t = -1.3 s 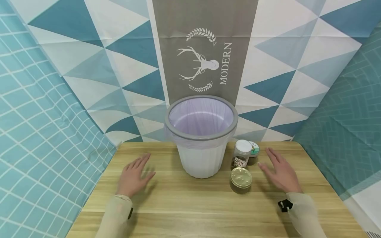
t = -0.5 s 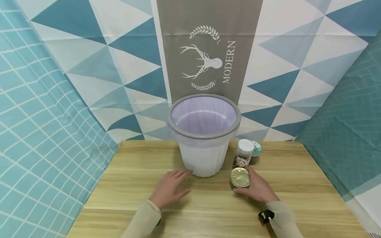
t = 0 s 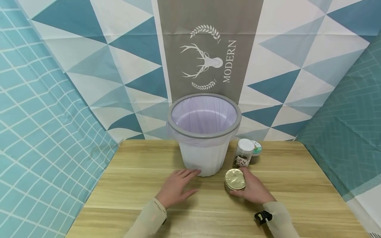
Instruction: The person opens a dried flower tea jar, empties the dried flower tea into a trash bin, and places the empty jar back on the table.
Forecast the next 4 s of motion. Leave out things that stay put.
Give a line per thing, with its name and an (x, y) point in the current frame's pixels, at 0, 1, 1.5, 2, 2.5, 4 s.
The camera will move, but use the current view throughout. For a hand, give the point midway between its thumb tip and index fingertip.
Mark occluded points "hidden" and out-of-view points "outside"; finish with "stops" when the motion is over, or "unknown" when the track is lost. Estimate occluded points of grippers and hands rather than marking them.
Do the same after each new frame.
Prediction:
clear plastic tea jar: (235, 184) (225, 180) (223, 178) (219, 178) (216, 179) (215, 183)
gold metal jar lid: (235, 178) (224, 174) (219, 174) (212, 175) (207, 178) (208, 181)
left hand: (196, 182) (198, 176) (197, 176) (199, 176) (204, 177) (210, 177)
right hand: (230, 182) (221, 177) (217, 177) (212, 178) (207, 180) (203, 184)

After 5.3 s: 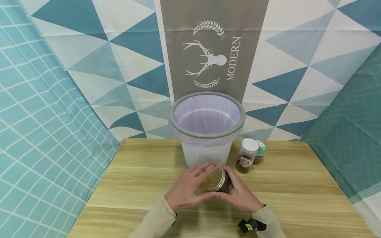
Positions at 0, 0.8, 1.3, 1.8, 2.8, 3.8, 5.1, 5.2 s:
left hand: (215, 181) (216, 180) (217, 177) (215, 179) (217, 179) (218, 175) (215, 172) (214, 171)

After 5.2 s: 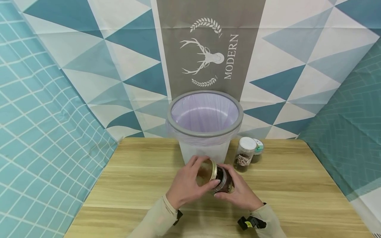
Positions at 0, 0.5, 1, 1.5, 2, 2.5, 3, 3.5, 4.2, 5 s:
clear plastic tea jar: (222, 180) (220, 178) (221, 176) (222, 175) (223, 175) (224, 175) (225, 175) (225, 175) (227, 172) (250, 133)
gold metal jar lid: (207, 173) (201, 172) (181, 170) (165, 166) (158, 168) (158, 170) stops
left hand: (212, 171) (204, 170) (183, 170) (164, 166) (156, 166) (154, 168) (153, 171) (152, 174) (154, 168) (156, 127)
right hand: (212, 180) (215, 178) (218, 175) (218, 175) (219, 174) (220, 174) (221, 174) (221, 174) (224, 171) (250, 129)

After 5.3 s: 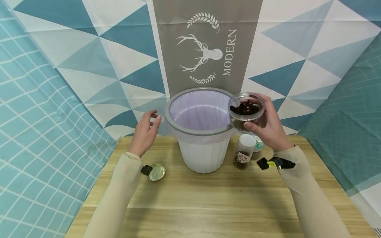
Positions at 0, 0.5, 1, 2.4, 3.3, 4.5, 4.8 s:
clear plastic tea jar: (247, 112) (233, 94) (220, 92) (216, 101) (217, 102) (227, 86) (227, 85)
left hand: (155, 113) (166, 101) stops
right hand: (245, 107) (229, 87) (216, 87) (206, 99) (206, 101) (218, 84) (217, 83)

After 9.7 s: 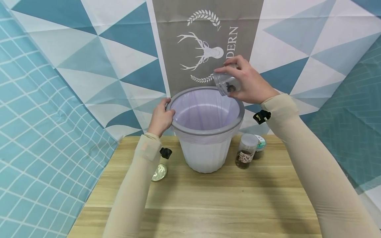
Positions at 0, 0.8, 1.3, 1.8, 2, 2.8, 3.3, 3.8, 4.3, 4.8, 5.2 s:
clear plastic tea jar: (227, 82) (226, 82) (227, 82) (229, 84) (229, 84) (248, 91) (255, 99) (261, 117) (274, 133) (280, 150) (279, 160)
left hand: (168, 103) (167, 103) (168, 103) (168, 102) (167, 103) (168, 102) (204, 106) (243, 136) (254, 150) (263, 165) (266, 172)
right hand: (220, 83) (221, 83) (222, 84) (219, 84) (221, 83) (242, 89) (252, 96) (260, 115) (269, 132) (275, 149) (276, 158)

